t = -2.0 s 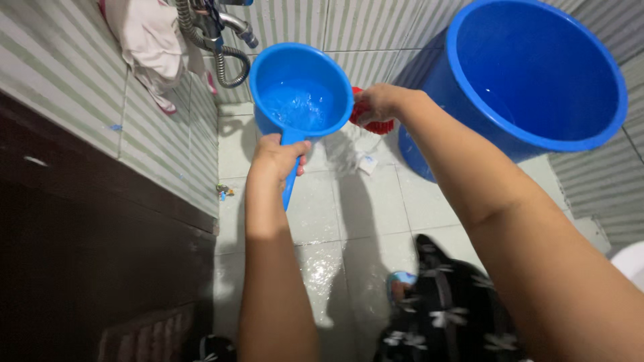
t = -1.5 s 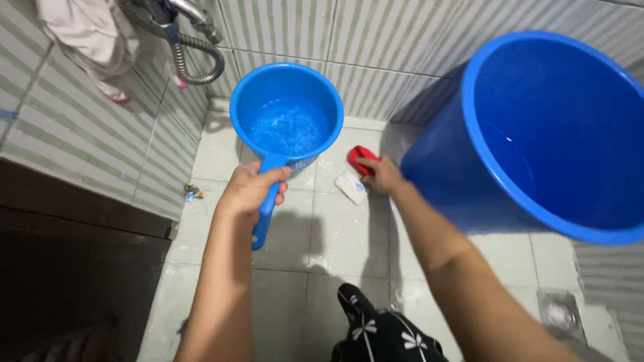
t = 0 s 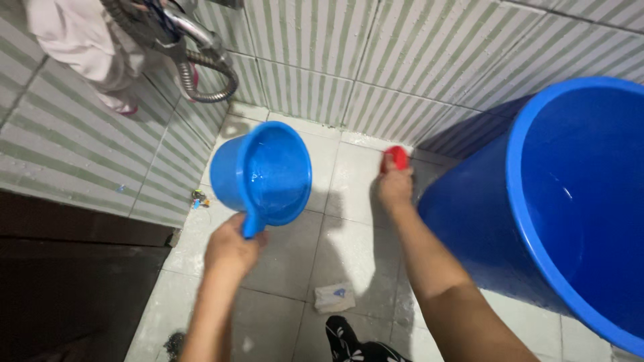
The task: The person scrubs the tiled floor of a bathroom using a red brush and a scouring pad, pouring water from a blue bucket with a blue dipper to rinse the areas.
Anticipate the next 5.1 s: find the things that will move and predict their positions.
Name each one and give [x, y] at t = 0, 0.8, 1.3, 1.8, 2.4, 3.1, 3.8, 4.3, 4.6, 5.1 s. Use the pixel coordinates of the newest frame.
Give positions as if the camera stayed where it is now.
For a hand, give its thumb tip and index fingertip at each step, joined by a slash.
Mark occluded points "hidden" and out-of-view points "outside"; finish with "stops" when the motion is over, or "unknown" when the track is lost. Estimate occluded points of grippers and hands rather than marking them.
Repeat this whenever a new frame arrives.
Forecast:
blue plastic dipper: [262, 179] [285, 164] [249, 179] [235, 183] [232, 179] [256, 174] [325, 178] [292, 145] [318, 149] [504, 95]
red scrub brush: [394, 162] [345, 146] [324, 182] [356, 181] [394, 167] [384, 151] [364, 189] [330, 232] [395, 188] [440, 182]
left hand: [265, 233]/[258, 226] [290, 224]/[281, 225] [261, 233]/[256, 235] [253, 231]/[249, 234] [246, 230]/[241, 219] [260, 222]/[260, 222] [306, 242]/[307, 228] [295, 201]/[281, 197] [314, 204]/[304, 197] [456, 176]/[432, 171]
right hand: [384, 161]/[377, 174] [335, 158]/[336, 149] [325, 202]/[322, 188] [363, 192]/[351, 180] [383, 186]/[387, 162] [376, 161]/[368, 148] [370, 184]/[378, 177] [346, 245]/[326, 229] [384, 204]/[382, 185] [427, 219]/[429, 180]

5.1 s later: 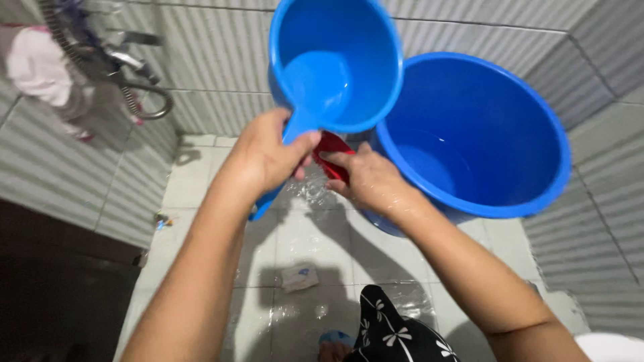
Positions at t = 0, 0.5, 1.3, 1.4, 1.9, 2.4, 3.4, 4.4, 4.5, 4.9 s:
blue plastic dipper: [330, 72] [476, 115] [475, 156] [486, 142] [417, 68] [240, 135] [237, 205] [227, 222] [226, 223] [213, 230]
red scrub brush: [333, 157] [596, 189] [624, 216] [631, 218] [539, 157] [309, 201] [340, 199] [311, 175] [280, 228] [258, 245]
left hand: [317, 137]/[305, 140] [444, 141]/[439, 143] [457, 170]/[451, 167] [464, 160]/[457, 156] [379, 115]/[370, 107] [228, 194]/[210, 189] [235, 259]/[230, 257] [223, 244]/[231, 254] [225, 249]/[227, 258] [226, 267]/[207, 268]
right hand: [330, 189]/[326, 158] [578, 197]/[569, 164] [624, 219]/[620, 191] [633, 221]/[626, 191] [536, 167]/[533, 131] [298, 197]/[298, 181] [342, 217]/[339, 208] [306, 180]/[302, 180] [286, 229]/[277, 219] [249, 250]/[250, 231]

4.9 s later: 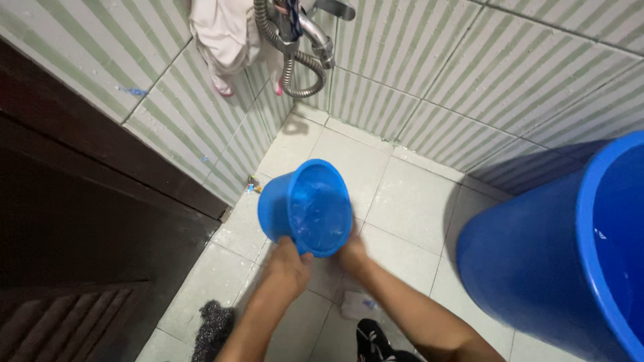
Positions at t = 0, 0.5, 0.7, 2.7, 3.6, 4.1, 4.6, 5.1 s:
blue plastic dipper: [307, 209] [260, 200] [243, 217] [256, 241] [230, 270] [221, 306] [247, 258] [263, 249]
red scrub brush: [341, 241] [307, 253] [337, 154] [409, 190] [431, 200] [370, 202] [369, 229] [384, 233]
left hand: [308, 252]/[289, 244] [269, 256]/[262, 251] [252, 271]/[244, 266] [262, 292]/[249, 283] [232, 338]/[226, 324] outside/[214, 361] [243, 328]/[237, 313] [261, 306]/[254, 300]
right hand: [326, 239]/[332, 220] [319, 272]/[306, 251] [329, 171]/[329, 165] [393, 212]/[392, 192] [421, 214]/[425, 191] [367, 204]/[374, 212] [367, 243]/[365, 223] [385, 249]/[380, 230]

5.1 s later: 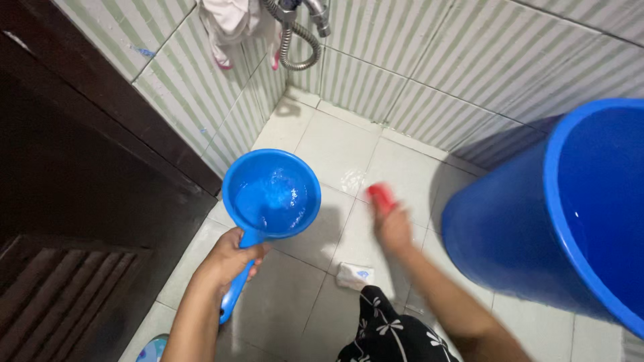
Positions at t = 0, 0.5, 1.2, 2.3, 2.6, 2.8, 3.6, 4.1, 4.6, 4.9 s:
blue plastic dipper: [271, 199] [297, 120] [301, 148] [620, 122] outside outside [634, 181] [458, 113] [354, 102] [319, 105]
red scrub brush: [381, 200] [416, 190] [432, 213] [502, 312] [630, 324] outside outside [582, 163] [493, 113] [480, 129]
large blue bucket: [558, 216] [558, 216] [558, 216] [558, 216] [558, 216] outside [623, 203] [443, 136] [352, 102] [350, 101]
left hand: [268, 250]/[261, 245] [305, 162]/[299, 157] [297, 190]/[289, 179] [549, 191]/[534, 168] [608, 228]/[595, 197] [611, 236]/[596, 207] [560, 239]/[533, 210] [436, 167]/[427, 166] [362, 124]/[358, 129] [344, 143]/[339, 144]
right hand: [383, 215]/[378, 198] [407, 194]/[413, 176] [421, 210]/[430, 194] [493, 319]/[522, 304] [620, 317]/outside outside outside [560, 153]/[559, 140] [467, 112]/[474, 109] [471, 133]/[464, 129]

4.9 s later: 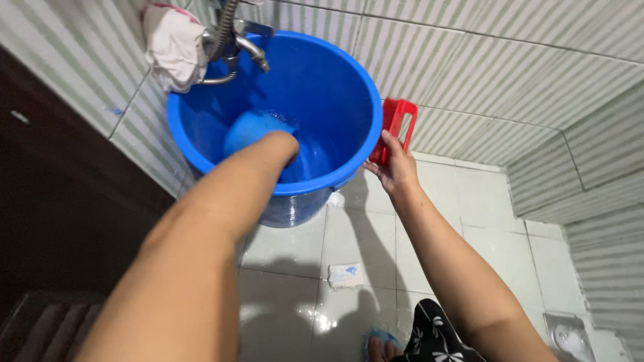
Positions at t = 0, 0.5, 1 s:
blue plastic dipper: [259, 136] [301, 135] [309, 103]
red scrub brush: [393, 131] [438, 181] [457, 166]
left hand: [290, 166]/[285, 168] [297, 143]/[293, 144] [292, 108]/[286, 113]
right hand: [386, 135]/[383, 133] [440, 178]/[434, 183] [469, 164]/[461, 160]

